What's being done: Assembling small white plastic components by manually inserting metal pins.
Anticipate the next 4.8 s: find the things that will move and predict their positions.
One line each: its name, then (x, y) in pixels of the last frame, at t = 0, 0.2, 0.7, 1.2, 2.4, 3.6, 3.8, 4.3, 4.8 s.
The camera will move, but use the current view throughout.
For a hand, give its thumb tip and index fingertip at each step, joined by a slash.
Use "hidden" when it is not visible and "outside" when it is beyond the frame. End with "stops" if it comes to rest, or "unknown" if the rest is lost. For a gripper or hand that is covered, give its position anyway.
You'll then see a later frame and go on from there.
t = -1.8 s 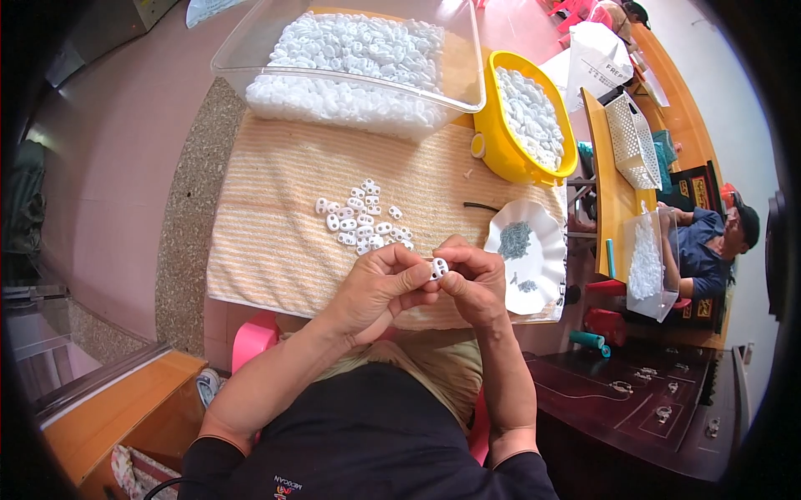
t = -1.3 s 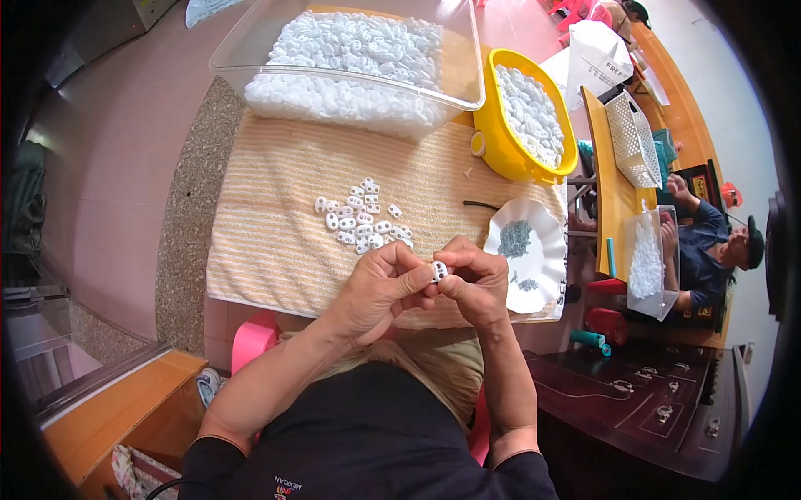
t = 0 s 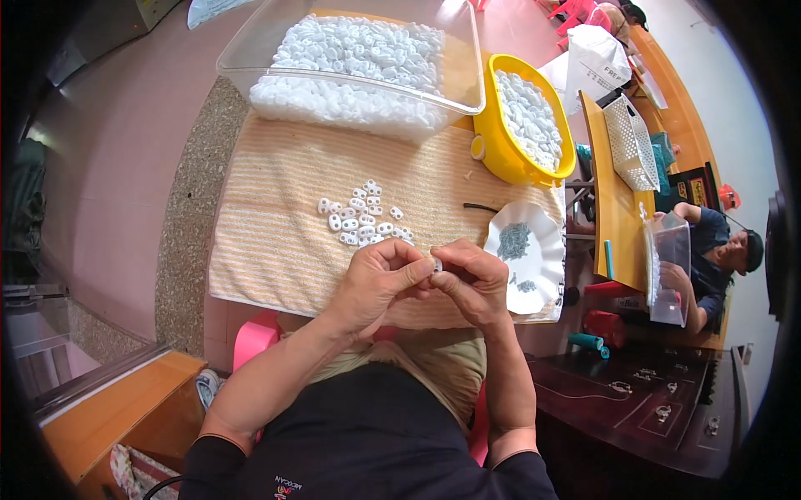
left hand: (427, 263)/(423, 264) (423, 259)/(423, 261) (423, 263)/(420, 268) (427, 270)/(423, 276) (449, 291)/(450, 288) (423, 259)/(426, 261) (422, 259)/(426, 261) (429, 266)/(429, 267) (431, 268)/(429, 269)
right hand: (432, 274)/(432, 250) (431, 272)/(432, 248) (432, 275)/(436, 252) (431, 282)/(435, 258) (459, 211)/(459, 200) (435, 272)/(434, 258) (457, 286)/(458, 273) (526, 274)/(527, 265) (519, 271)/(518, 266)

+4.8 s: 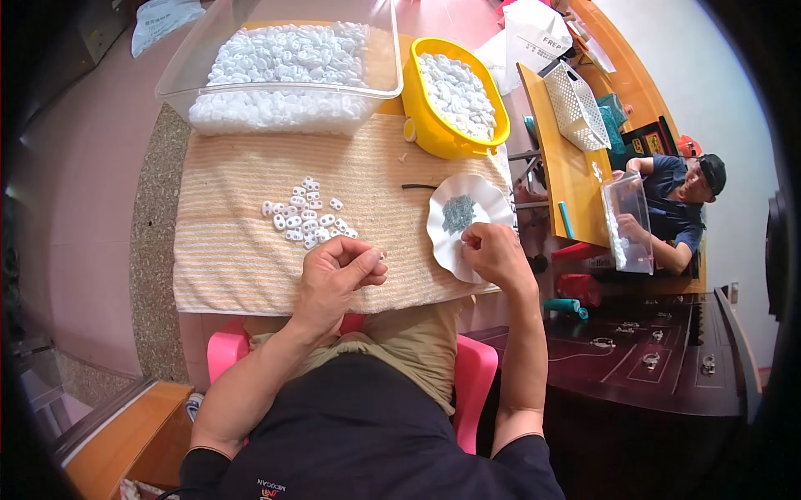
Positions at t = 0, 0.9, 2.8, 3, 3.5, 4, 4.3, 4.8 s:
right hand: (470, 243)/(469, 238) (476, 235)/(475, 233) (398, 261)/(394, 258) (398, 262)/(395, 261) (393, 264)/(392, 263) (395, 263)/(394, 260) (397, 263)/(394, 257) (404, 251)/(402, 245)

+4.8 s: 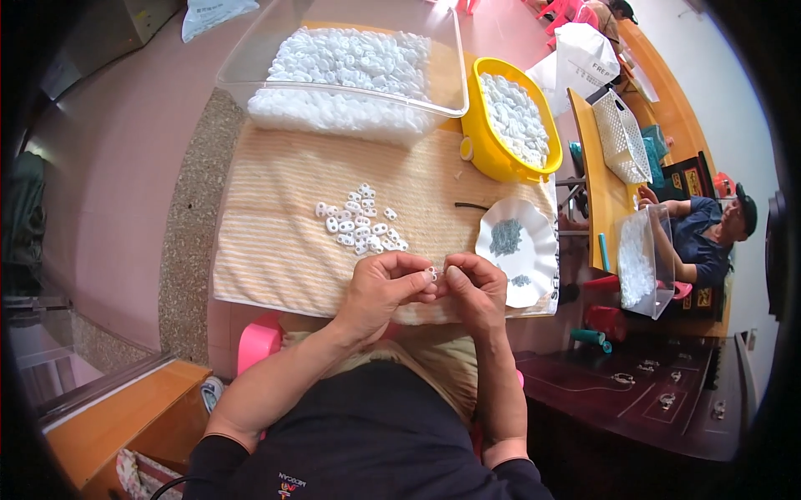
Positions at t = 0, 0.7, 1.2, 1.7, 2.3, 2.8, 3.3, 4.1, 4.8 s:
small white plastic insert: (433, 272) (453, 314) (452, 315) (444, 293) (428, 268) (423, 259) stops
white oval two-hole plastic housing: hidden hidden hidden (434, 236) (437, 240) (433, 249) (427, 256) (434, 261) (438, 263)
left hand: (426, 275)/(429, 267) (445, 313)/(449, 305) (445, 315)/(450, 307) (435, 293)/(442, 286) (417, 268)/(422, 260) (413, 261)/(417, 254) (412, 260)/(416, 251) (414, 264)/(419, 254) (416, 266)/(419, 258)
right hand: (449, 268)/(447, 261) (401, 238)/(396, 228) (396, 231)/(393, 224) (435, 235)/(433, 221) (439, 244)/(436, 233) (439, 252)/(436, 243) (433, 260)/(430, 250) (433, 270)/(432, 250) (437, 271)/(436, 252)

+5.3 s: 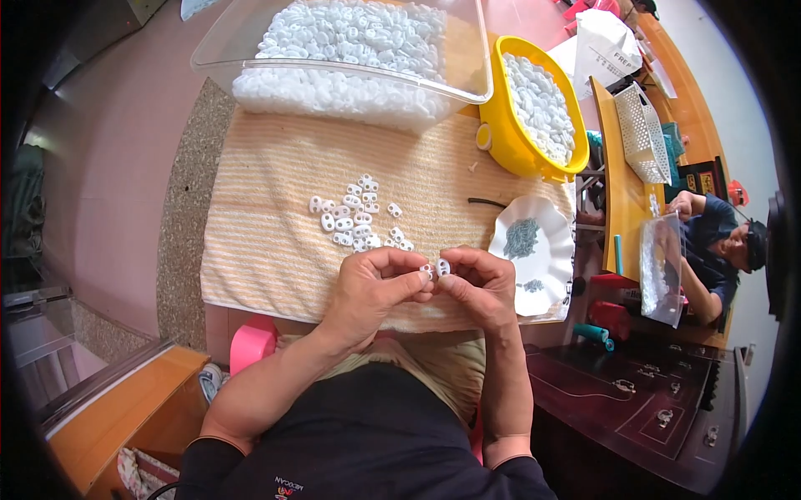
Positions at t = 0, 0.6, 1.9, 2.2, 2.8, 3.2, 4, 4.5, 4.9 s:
white oval two-hole plastic housing: (443, 267) (438, 272) (440, 276) (439, 283) (447, 286) hidden hidden hidden hidden
left hand: (424, 274)/(427, 265) (425, 276)/(431, 266) (430, 280)/(428, 276) (432, 285)/(428, 285) (436, 289)/(431, 288) (452, 307)/(450, 305) (462, 366)/(460, 361) (446, 288)/(442, 287) (428, 269)/(435, 266)
right hand: (443, 276)/(442, 253) (439, 282)/(437, 258) (437, 286)/(436, 260) (435, 293)/(435, 265) (441, 294)/(442, 276) (569, 154)/(578, 143) (403, 241)/(406, 232) (431, 236)/(433, 226) (442, 267)/(439, 258)

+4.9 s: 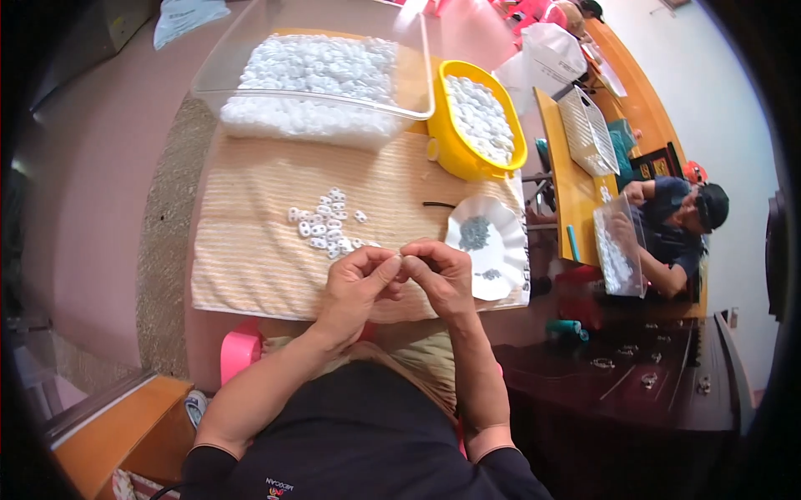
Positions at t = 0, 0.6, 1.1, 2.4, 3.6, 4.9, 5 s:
small white plastic insert: (400, 257) (399, 262) (404, 268) (407, 273) (403, 275) (391, 256) (385, 249)
left hand: (394, 261)/(400, 260) (391, 260)/(393, 258) (399, 268)/(400, 260) (403, 275)/(407, 266) (403, 279)/(404, 270) (382, 256)/(386, 251) (377, 251)/(380, 246)
right hand: (406, 260)/(402, 253) (473, 263)/(476, 255) (474, 260)/(473, 254) (417, 275)/(416, 272) (411, 276)/(410, 272) (416, 274)/(415, 267) (416, 273)/(414, 266)

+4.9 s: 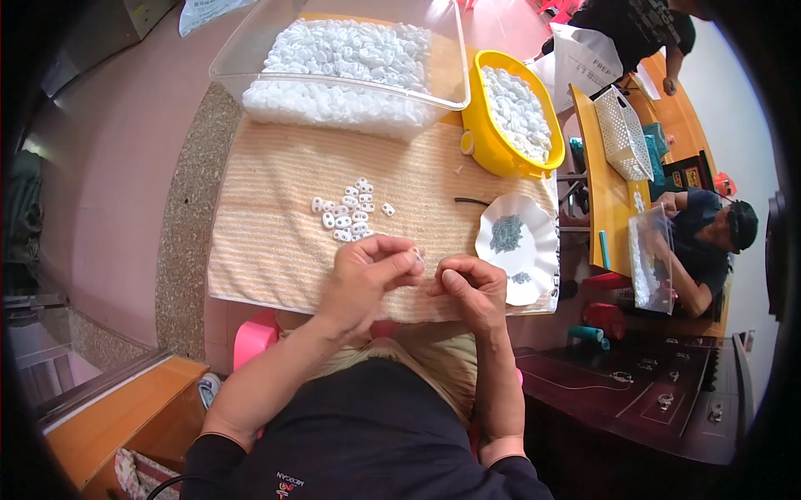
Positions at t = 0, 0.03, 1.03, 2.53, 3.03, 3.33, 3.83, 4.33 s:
small white plastic insert: (417, 254) (411, 246) (352, 191) (382, 218) (392, 232) (398, 239) (404, 245) (405, 248)
white oval two-hole plastic housing: hidden hidden hidden (414, 234) (423, 239) (425, 241) stops
left hand: (408, 254)/(412, 248) (402, 247)/(406, 242) (342, 197)/(343, 190) (370, 219)/(372, 212) (383, 231)/(385, 225) (390, 239)/(392, 233) (397, 243)/(400, 240) (399, 247)/(402, 243)
right hand: (443, 272)/(441, 265) (443, 271)/(441, 264) (396, 215)/(396, 208) (412, 240)/(411, 225) (420, 246)/(421, 224) (422, 249)/(421, 227) stops

